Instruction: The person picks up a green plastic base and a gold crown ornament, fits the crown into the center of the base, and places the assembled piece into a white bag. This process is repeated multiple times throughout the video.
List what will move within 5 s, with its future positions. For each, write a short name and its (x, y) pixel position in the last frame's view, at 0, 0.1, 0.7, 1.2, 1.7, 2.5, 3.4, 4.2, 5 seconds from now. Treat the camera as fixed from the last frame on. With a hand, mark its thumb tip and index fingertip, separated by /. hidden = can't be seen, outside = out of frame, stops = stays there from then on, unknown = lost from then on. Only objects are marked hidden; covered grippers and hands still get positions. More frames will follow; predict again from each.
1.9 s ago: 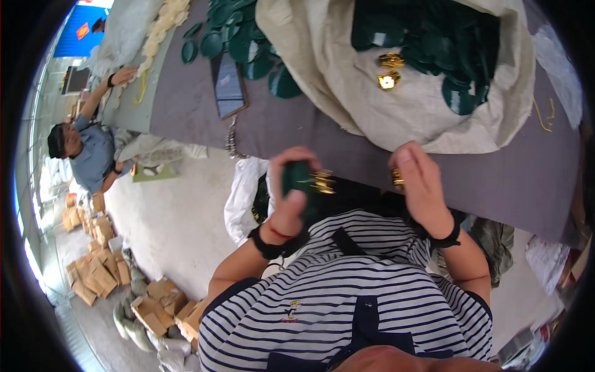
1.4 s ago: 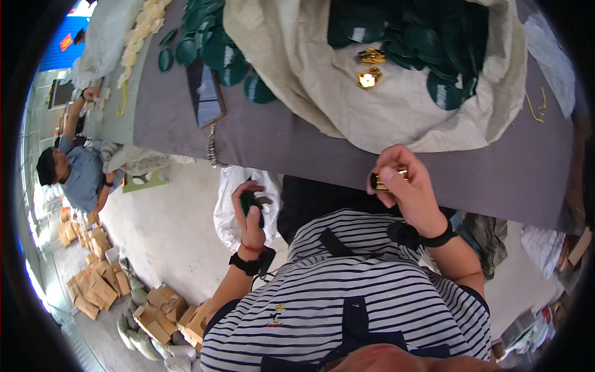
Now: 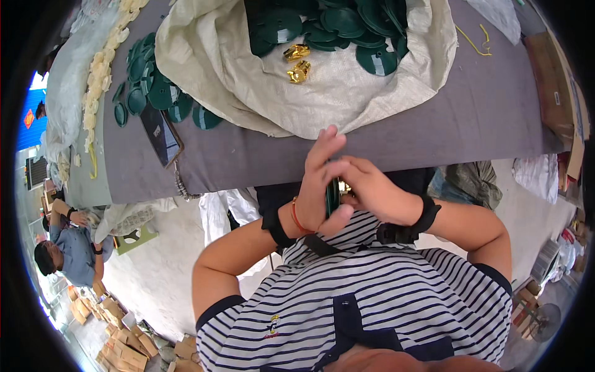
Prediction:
green plastic base: (332, 195) (325, 177) (334, 177) (336, 186) (339, 188) (336, 175) (232, 197) hidden hidden
gold crown ornament: (345, 188) (341, 176) (339, 178) (342, 178) (342, 177) (344, 174) (247, 200) hidden hidden
left hand: (352, 210)/(351, 164) (356, 198)/(344, 142) (322, 181)/(341, 137) (359, 219)/(339, 143) (328, 142)/(369, 159) (351, 200)/(330, 136) (258, 203)/(241, 176) (296, 164)/(295, 157) (254, 194)/(242, 193)
right hand: (339, 163)/(337, 180) (343, 153)/(341, 163) (346, 158)/(347, 156) (345, 152)/(341, 163) (346, 204)/(355, 182) (351, 153)/(351, 152) (384, 109)/(375, 119) (382, 118)/(383, 121) (396, 130)/(393, 131)

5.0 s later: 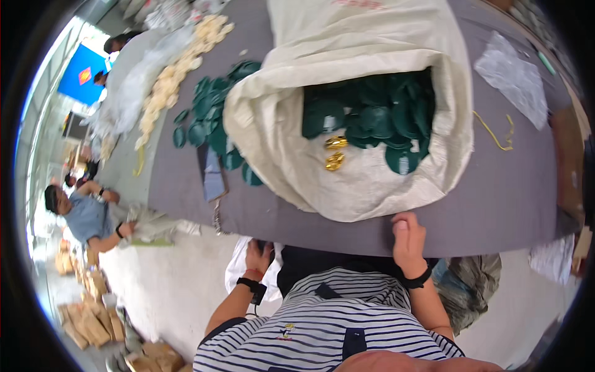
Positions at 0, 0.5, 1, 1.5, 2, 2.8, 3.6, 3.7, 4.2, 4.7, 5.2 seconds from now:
gold crown ornament: hidden (401, 225) (397, 226) (395, 227) (398, 224) (395, 224) (393, 224) (392, 222) (409, 216) (400, 221) (391, 232)
bunch of green plastic bases: hidden hidden hidden hidden hidden hidden (367, 127) (362, 121) (354, 175) (352, 215) (349, 211)
green plastic base: hidden hidden hidden hidden hidden hidden hidden hidden hidden (387, 197) (365, 218)
left hand: (272, 247)/(262, 243) (352, 208)/(347, 164) (379, 133)/(379, 101) (401, 130)/(387, 102) (383, 147)/(377, 133) (347, 153)/(341, 118) (373, 139)/(381, 115) (370, 136)/(372, 110) (350, 181)/(355, 163) (342, 201)/(360, 194) (326, 191)/(365, 186)
right hand: (398, 220)/(396, 221) (393, 216)/(393, 215) (391, 218)/(391, 217) (388, 220)/(390, 218) (391, 216)/(390, 216) (389, 216)/(391, 215) (386, 216)/(389, 214) (385, 216)/(388, 214) (403, 207)/(403, 203) (405, 196)/(394, 207) (379, 222)/(380, 210)

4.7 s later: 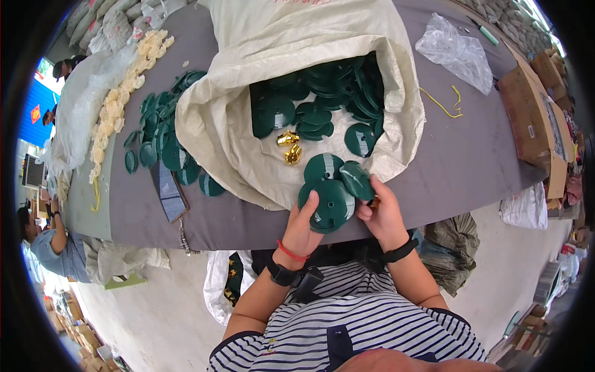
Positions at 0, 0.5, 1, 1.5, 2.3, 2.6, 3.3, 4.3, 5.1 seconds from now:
gold crown ornament: (374, 201) (368, 212) (365, 215) hidden hidden hidden hidden (367, 218) (358, 213)
bunch of green plastic bases: (327, 204) (323, 200) (321, 196) (314, 189) (181, 176) (286, 183) (147, 138) (341, 238) (288, 217)
green plastic base: (357, 180) (340, 205) (333, 209) (347, 192) (358, 167) (373, 174) (361, 181) (359, 191) (354, 187)
left hand: (314, 191)/(330, 183) (297, 185)/(334, 174) (288, 183)/(325, 170) (310, 194)/(306, 174) (187, 179)/(180, 164) (283, 185)/(279, 179) (143, 137)/(145, 139) (338, 235)/(346, 226) (276, 190)/(307, 191)
right hand: (374, 177)/(365, 189) (355, 205)/(352, 195) (345, 216)/(351, 195) (363, 191)/(357, 187) (375, 168)/(367, 166) (390, 171)/(379, 169) (381, 178)/(368, 169) (370, 202)/(359, 200) (363, 194)/(351, 192)

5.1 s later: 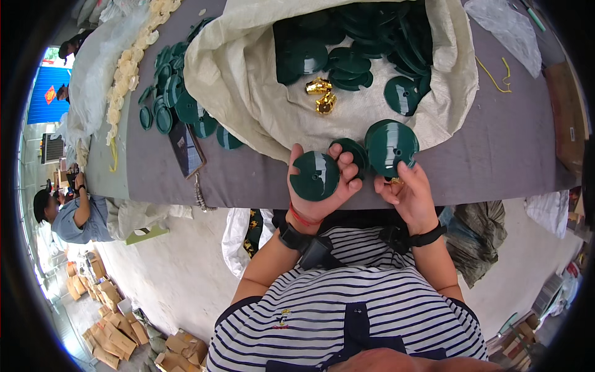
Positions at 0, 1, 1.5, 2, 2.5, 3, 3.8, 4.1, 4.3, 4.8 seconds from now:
gold crown ornament: (393, 179) (390, 176) (388, 178) (385, 181) (383, 184) hidden hidden hidden (421, 145) (377, 173)
bunch of green plastic bases: (314, 176) (156, 109) hidden hidden hidden hidden hidden hidden hidden hidden
green plastic base: (392, 149) (387, 147) (388, 151) (407, 159) (347, 168) (389, 143) hidden hidden hidden hidden
green plastic base: (351, 156) (351, 156) (313, 161) (325, 169) (322, 163) (331, 156) (336, 156) (331, 154) (328, 160) (332, 166)
green plastic base: hidden hidden hidden hidden hidden hidden (359, 64) (397, 102) (403, 116) (340, 166)
left hand: (302, 144)/(338, 148) (140, 110)/(140, 100) (315, 158)/(324, 122) (281, 143)/(349, 132) (308, 147)/(347, 127) (292, 136)/(350, 122) (314, 149)/(348, 128) (306, 147)/(346, 125) (304, 152)/(345, 129) (320, 164)/(352, 134)
right hand: (402, 159)/(389, 154) (404, 157)/(379, 154) (405, 158)/(375, 149) (423, 169)/(398, 158) (367, 182)/(365, 160) (412, 152)/(405, 131) (370, 81)/(377, 63) (411, 106)/(405, 122) (424, 123)/(413, 129) (357, 175)/(367, 172)

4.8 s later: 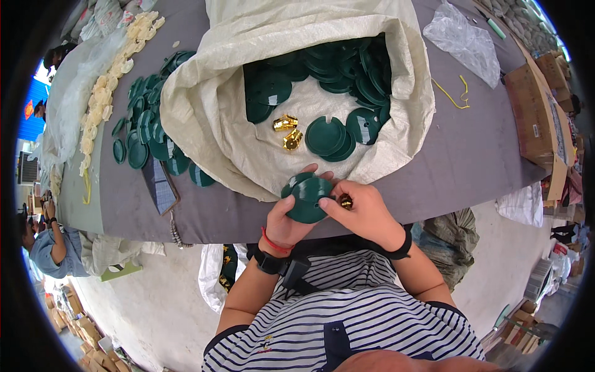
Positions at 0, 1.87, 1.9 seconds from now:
gold crown ornament: (345, 201) (354, 200) (361, 194)

